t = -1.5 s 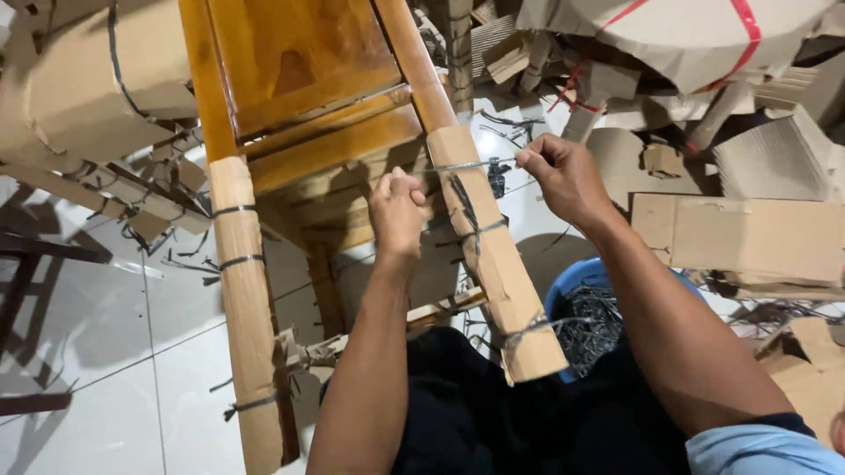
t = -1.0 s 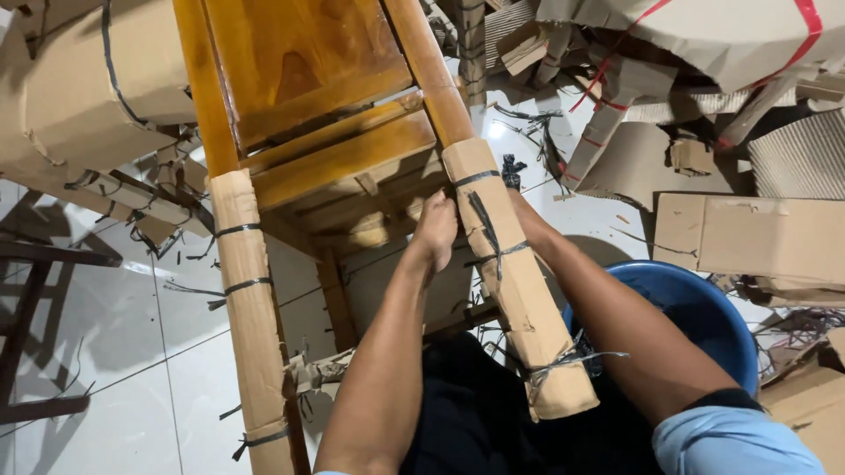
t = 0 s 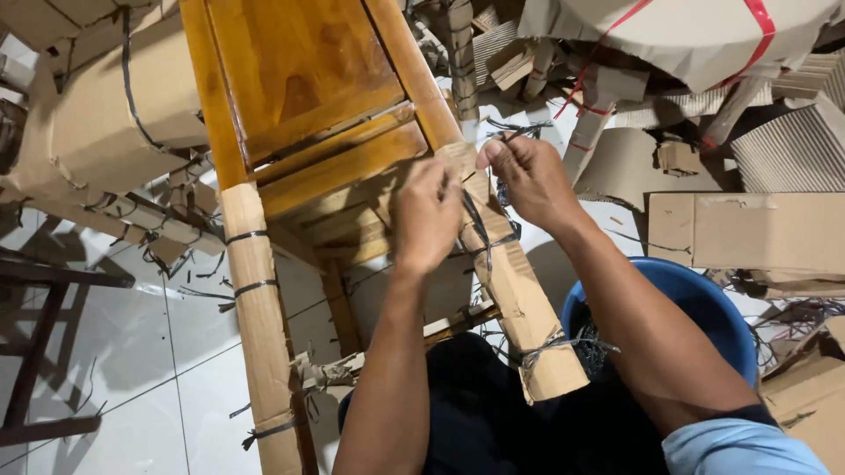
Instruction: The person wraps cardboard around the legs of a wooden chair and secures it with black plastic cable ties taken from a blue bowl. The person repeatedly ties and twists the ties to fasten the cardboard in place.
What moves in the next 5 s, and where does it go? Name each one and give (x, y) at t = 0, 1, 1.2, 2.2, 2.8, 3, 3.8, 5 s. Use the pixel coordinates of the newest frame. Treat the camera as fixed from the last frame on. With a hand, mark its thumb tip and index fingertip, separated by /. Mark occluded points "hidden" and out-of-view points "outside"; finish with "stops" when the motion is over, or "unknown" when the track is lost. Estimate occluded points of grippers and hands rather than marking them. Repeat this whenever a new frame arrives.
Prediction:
left hand: (452, 181)/(458, 174) (474, 175)/(485, 178) (467, 180)/(477, 191) (474, 192)/(470, 186) (417, 183)/(420, 191) (425, 160)/(433, 167) (392, 178)/(410, 173) (480, 152)/(474, 172)
right hand: (490, 142)/(481, 170) (479, 164)/(472, 132) (494, 190)/(471, 130) (472, 172)/(468, 183) (500, 153)/(504, 171) (497, 130)/(497, 154) (501, 132)/(494, 164) (504, 144)/(501, 170)

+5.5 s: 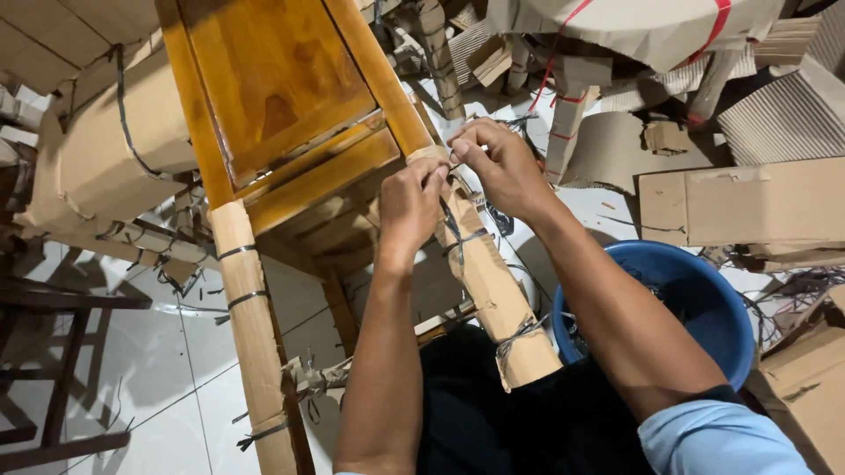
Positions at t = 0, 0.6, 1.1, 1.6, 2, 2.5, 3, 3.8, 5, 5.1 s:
wooden chair with cardboard-wrapped legs: (335, 203) (335, 203) (335, 203) (335, 203) (335, 203) (335, 203) (335, 203) (335, 203) (350, 224) (349, 221)
black plastic tie: (449, 166) (438, 163) (426, 162) (431, 171) (437, 173) (442, 177) (438, 179) (441, 168) stops
left hand: (444, 166)/(449, 166) (436, 164)/(444, 167) (427, 169)/(418, 156) (423, 184)/(410, 162) (440, 187)/(432, 178) (406, 197)/(405, 204) (402, 168)/(404, 175) (404, 212)/(423, 225) (233, 367)/(239, 365) (269, 360)/(270, 358)
right hand: (455, 143)/(456, 159) (445, 172)/(446, 168) (441, 173)/(435, 164) (443, 174)/(445, 177) (439, 165)/(443, 173) (462, 156)/(479, 178) (462, 136)/(468, 155) (476, 197)/(480, 181) (482, 246)/(507, 249) (483, 243)/(501, 246)

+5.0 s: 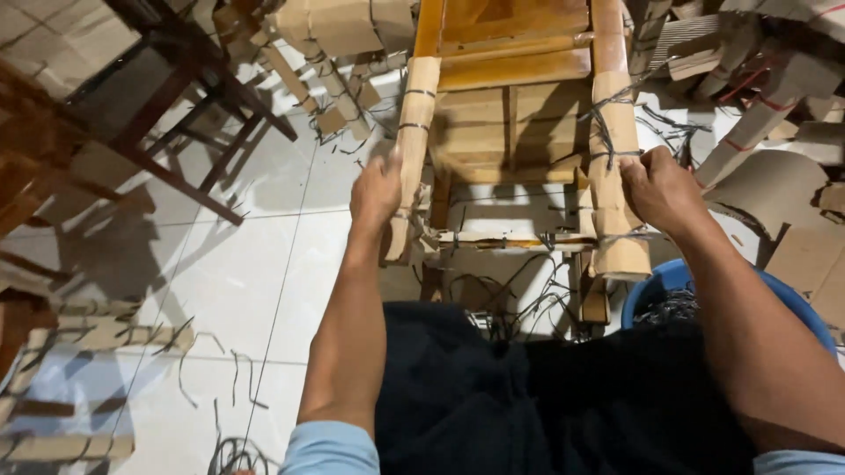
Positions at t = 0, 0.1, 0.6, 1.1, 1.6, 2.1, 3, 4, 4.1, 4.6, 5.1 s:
wooden chair with cardboard-wrapped legs: (512, 108) (512, 107) (503, 119) (505, 136) (504, 105) stops
black plastic tie: hidden hidden hidden hidden (669, 333) (728, 319) (549, 180) (431, 179) (434, 183) (418, 173) (410, 156)
left hand: (396, 150)/(386, 165) (410, 169)/(404, 175) (424, 177)/(425, 174) (430, 161)/(412, 134) (465, 168)/(459, 149) (487, 169)/(487, 151) (524, 212)/(525, 159) (396, 181)/(408, 182) (401, 178)/(407, 181) (381, 161)/(386, 171) (410, 155)/(414, 163)
right hand: (624, 155)/(640, 175) (626, 156)/(635, 172) (630, 162)/(636, 174) (692, 263)/(689, 272) (647, 311)/(642, 313) (714, 322)/(719, 315) (563, 187)/(563, 189) (456, 181)/(455, 176) (451, 182)/(446, 167) (437, 179)/(442, 194) (412, 148)/(416, 159)

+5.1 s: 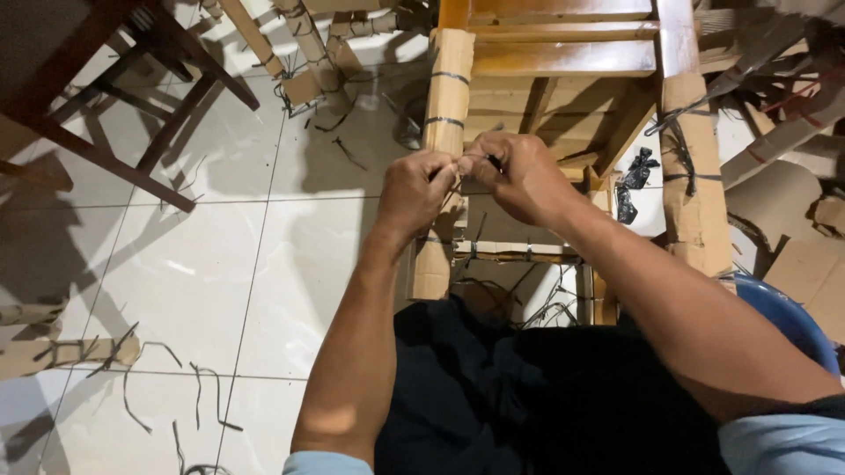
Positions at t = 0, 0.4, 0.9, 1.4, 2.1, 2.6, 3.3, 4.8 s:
black plastic tie: (459, 169) (450, 153) (436, 160) (441, 166) (439, 170) (454, 164) (438, 170) (444, 157)
left hand: (455, 165)/(459, 176) (449, 155)/(452, 168) (437, 154)/(436, 154) (432, 170)/(421, 147) (411, 164)/(413, 174) (456, 171)/(455, 172) (402, 185)/(407, 193) (446, 171)/(443, 158)
right hand: (468, 162)/(471, 175) (451, 163)/(459, 161) (441, 188)/(447, 161) (457, 173)/(463, 181) (457, 168)/(467, 175) (457, 154)/(457, 168) (462, 151)/(465, 176) (451, 123)/(451, 154)

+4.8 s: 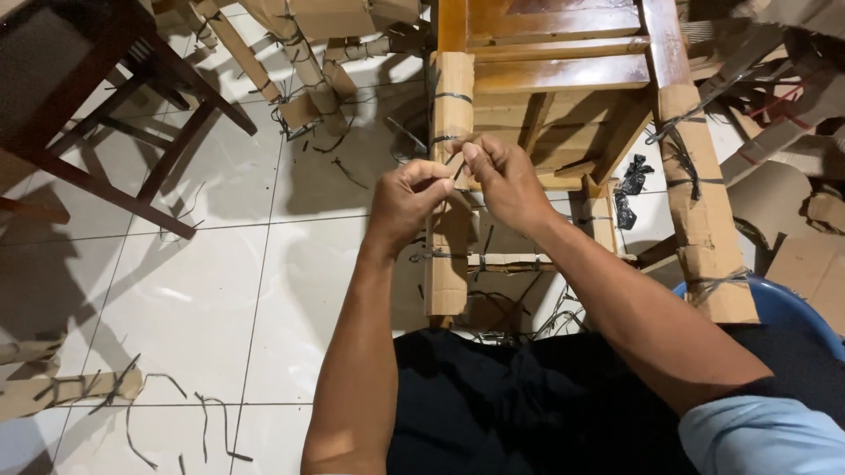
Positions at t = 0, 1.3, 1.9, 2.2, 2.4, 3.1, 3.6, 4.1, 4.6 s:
black plastic tie: (457, 172) (438, 174) (441, 178) (442, 179) (443, 181) stops
left hand: (459, 185)/(454, 173) (432, 175)/(411, 157) (434, 183)/(415, 158) (433, 183)/(419, 158) (433, 181)/(422, 162) (437, 189)/(435, 186) (437, 184)/(432, 187) (423, 194)/(420, 193) (415, 192)/(412, 191)
right hand: (463, 139)/(463, 168) (443, 181)/(447, 171) (449, 178)/(449, 180) (455, 179)/(456, 181) (456, 179)/(456, 183) (448, 178)/(451, 182) (449, 178)/(449, 183) (465, 170)/(469, 182) (490, 194)/(488, 209)

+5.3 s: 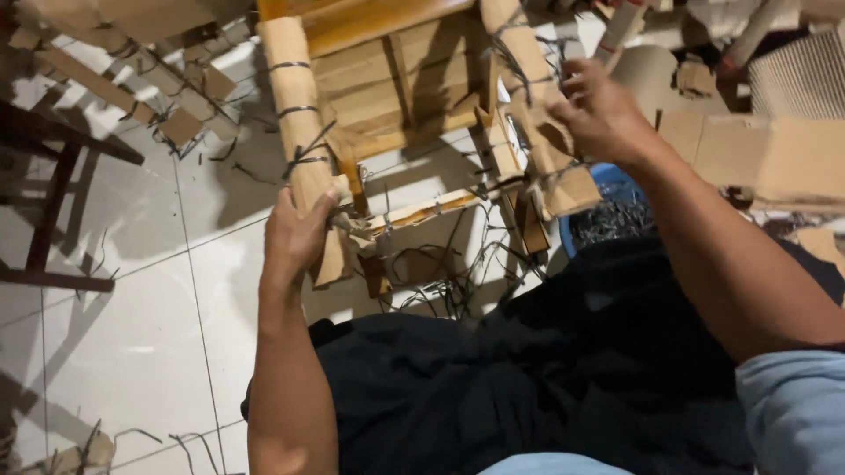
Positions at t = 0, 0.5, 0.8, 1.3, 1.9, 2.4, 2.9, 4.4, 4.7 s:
wooden chair with cardboard-wrapped legs: (396, 63) (414, 60) (414, 62) (407, 60) (406, 64) (405, 73) (420, 58) (438, 41) (436, 36)
black plastic tie: hidden hidden hidden hidden hidden hidden hidden (680, 134) (687, 83)
left hand: (335, 188)/(308, 192) (344, 185)/(320, 187) (346, 183)/(319, 188) (354, 179)/(321, 197) (349, 181)/(313, 193) (459, 171)/(449, 159) (588, 129)/(561, 150) (599, 116)/(564, 128) (543, 97)/(497, 55)
right hand: (549, 105)/(557, 70) (536, 107)/(531, 111) (537, 102)/(533, 110) (541, 118)/(547, 119) (556, 128)/(556, 115) (535, 167)/(560, 149) (562, 143)/(553, 130) (695, 138)/(695, 146) (709, 96)/(713, 106)

